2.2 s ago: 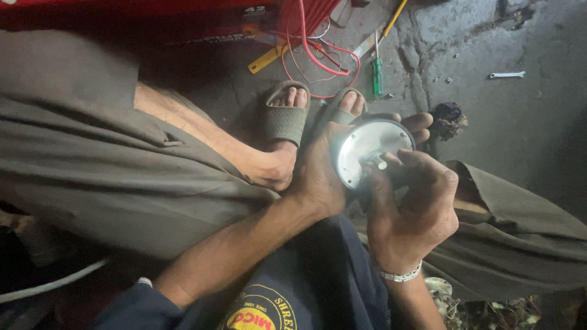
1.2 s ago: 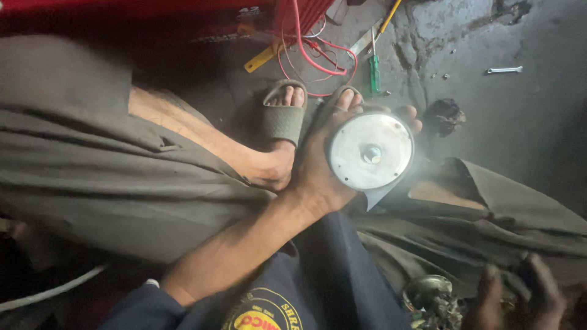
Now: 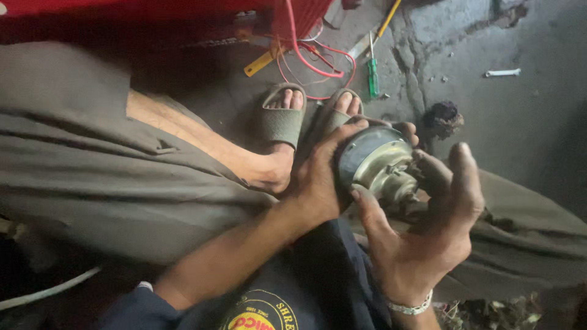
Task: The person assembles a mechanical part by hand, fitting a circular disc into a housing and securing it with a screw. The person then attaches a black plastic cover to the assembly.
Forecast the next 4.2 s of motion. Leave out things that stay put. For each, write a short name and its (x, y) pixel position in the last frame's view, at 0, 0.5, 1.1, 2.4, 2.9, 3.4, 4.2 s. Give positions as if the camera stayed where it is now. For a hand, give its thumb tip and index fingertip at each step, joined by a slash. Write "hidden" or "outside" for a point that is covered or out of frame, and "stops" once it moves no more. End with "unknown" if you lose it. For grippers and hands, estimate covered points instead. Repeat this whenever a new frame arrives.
silver diaphragm disc: (365, 147) (367, 133) (369, 134) hidden hidden hidden hidden
black plastic horn cover: (350, 151) (342, 144) (343, 147) (331, 152) (331, 143) (366, 119) (350, 128)
round metal horn housing: (389, 176) (349, 167) (345, 167) (358, 162) (359, 156) (401, 127) hidden
left hand: (354, 128)/(377, 122) (346, 121)/(377, 120) (347, 119)/(356, 113) (347, 117)/(349, 107) (345, 115)/(352, 105) (347, 86)/(359, 86) (374, 112)/(364, 93)
right hand: (355, 189)/(465, 159) (336, 185)/(415, 141) (341, 196)/(407, 143) (339, 200)/(439, 162) (337, 187)/(438, 159) (389, 155)/(432, 110) (353, 121)/(352, 100)

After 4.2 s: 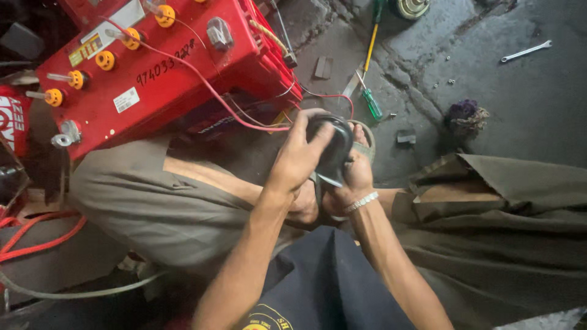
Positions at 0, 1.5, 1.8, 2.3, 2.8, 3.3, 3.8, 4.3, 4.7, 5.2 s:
black plastic horn cover: (332, 145) (333, 161) (333, 160) (333, 159) (331, 154) (339, 148) (335, 143) (329, 139) (321, 142) (325, 143)
small screw: (392, 115) (392, 115) (392, 115) (392, 115) (392, 115) (386, 108) (379, 101) (371, 92) (327, 147) (320, 147)
left hand: (329, 129)/(325, 118) (333, 149)/(327, 138) (334, 149)/(329, 137) (335, 148)/(328, 135) (329, 143)/(324, 129) (326, 138)/(317, 130) (327, 137)/(327, 124) (319, 135)/(315, 122) (316, 138)/(314, 125) (317, 139)/(316, 128)
right hand: (343, 139)/(338, 124) (374, 166)/(374, 161) (364, 165)/(366, 157) (361, 162)/(361, 154) (384, 154)/(383, 147) (394, 119)/(400, 114) (395, 118)/(395, 116) (385, 96)/(406, 88) (339, 146)/(349, 136) (335, 147)/(343, 143)

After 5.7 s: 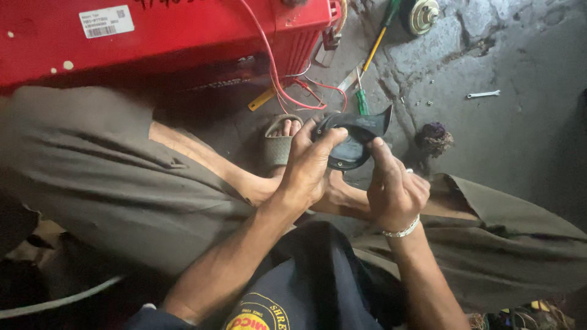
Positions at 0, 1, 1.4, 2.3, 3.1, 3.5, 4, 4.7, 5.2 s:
black plastic horn cover: (350, 139) (368, 163) (408, 194) (507, 265) (582, 198) (417, 82) (382, 107) (389, 99) (392, 91)
round metal horn housing: hidden hidden hidden hidden (559, 244) (415, 105) (369, 125) (369, 112) (373, 102)
left hand: (343, 131)/(340, 119) (358, 154)/(356, 133) (398, 184)/(396, 153) (492, 251)/(511, 198) outside (437, 127)/(444, 103) (374, 115)/(380, 112) (369, 99)/(343, 100) (369, 87)/(351, 97)
right hand: (384, 152)/(379, 140) (413, 186)/(464, 175) (464, 235)/outside unknown

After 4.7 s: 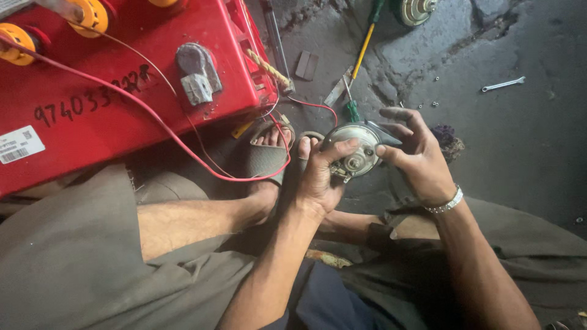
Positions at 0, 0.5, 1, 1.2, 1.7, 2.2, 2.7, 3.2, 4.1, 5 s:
black plastic horn cover: (378, 135) (378, 131) (374, 131) (379, 132) (381, 130) (376, 139) (368, 131) (361, 134) (363, 182) (384, 195)
round metal horn housing: (354, 152) (356, 147) (356, 149) (356, 151) (355, 155) (357, 156) (354, 150) (367, 150) (374, 205) (389, 215)
small metal nut: (435, 104) (435, 104) (435, 104) (435, 104) (435, 104) (435, 104) (421, 106) (408, 109) hidden hidden
left hand: (350, 144)/(324, 135) (349, 133)/(333, 130) (345, 134)/(327, 135) (347, 138)/(324, 137) (348, 144)/(337, 138) (358, 150)/(360, 134) (355, 144)/(358, 130) (379, 156)/(371, 128) (390, 204)/(374, 169) (402, 215)/(399, 180)
right hand: (377, 152)/(384, 111) (365, 171)/(394, 131) (343, 176)/(393, 134) (347, 170)/(384, 139) (347, 174)/(377, 144) (450, 98)/(452, 95) (433, 106)/(436, 99) (415, 114)/(436, 102) (411, 173)/(434, 170) (417, 187)/(460, 167)

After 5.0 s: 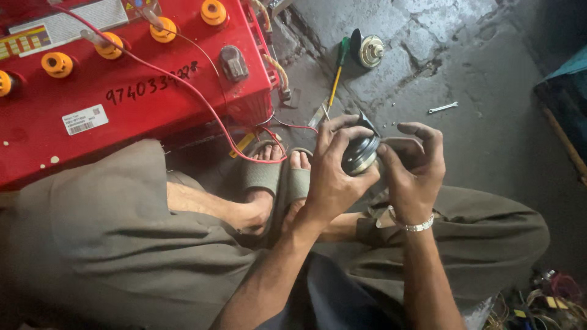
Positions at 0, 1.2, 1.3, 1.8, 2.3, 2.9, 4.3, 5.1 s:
black plastic horn cover: (360, 147) (355, 147) (357, 147) (358, 150) (359, 146) (354, 135) hidden (336, 124)
round metal horn housing: (365, 160) (361, 159) (362, 159) (364, 160) (365, 158) (360, 151) hidden (343, 136)
right hand: (381, 147)/(405, 129) (396, 161)/(413, 131) (401, 166)/(417, 135) (385, 170)/(397, 134) (391, 169)/(406, 133) (390, 146)/(402, 126) (373, 129)/(386, 117) (351, 134)/(362, 117)

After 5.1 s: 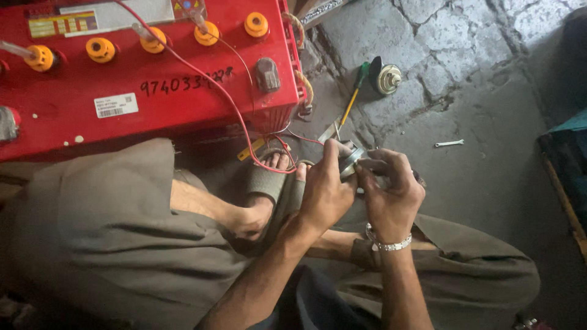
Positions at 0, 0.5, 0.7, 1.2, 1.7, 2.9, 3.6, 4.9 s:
black plastic horn cover: (347, 156) (348, 156) (350, 155) (352, 155) (353, 154) (353, 153) (356, 155) (359, 153)
left hand: (357, 169)/(346, 153) (357, 175)/(347, 158) (356, 176)/(348, 159) (355, 178)/(348, 161) (360, 176)/(351, 159) (360, 176)/(351, 160) (358, 180)/(354, 159) (365, 177)/(359, 157)
right hand: (361, 168)/(375, 153) (359, 170)/(371, 153) (361, 171)/(371, 156) (362, 173)/(373, 165) (366, 171)/(376, 165) (360, 173)/(384, 166) (364, 175)/(393, 168) (369, 173)/(396, 173)

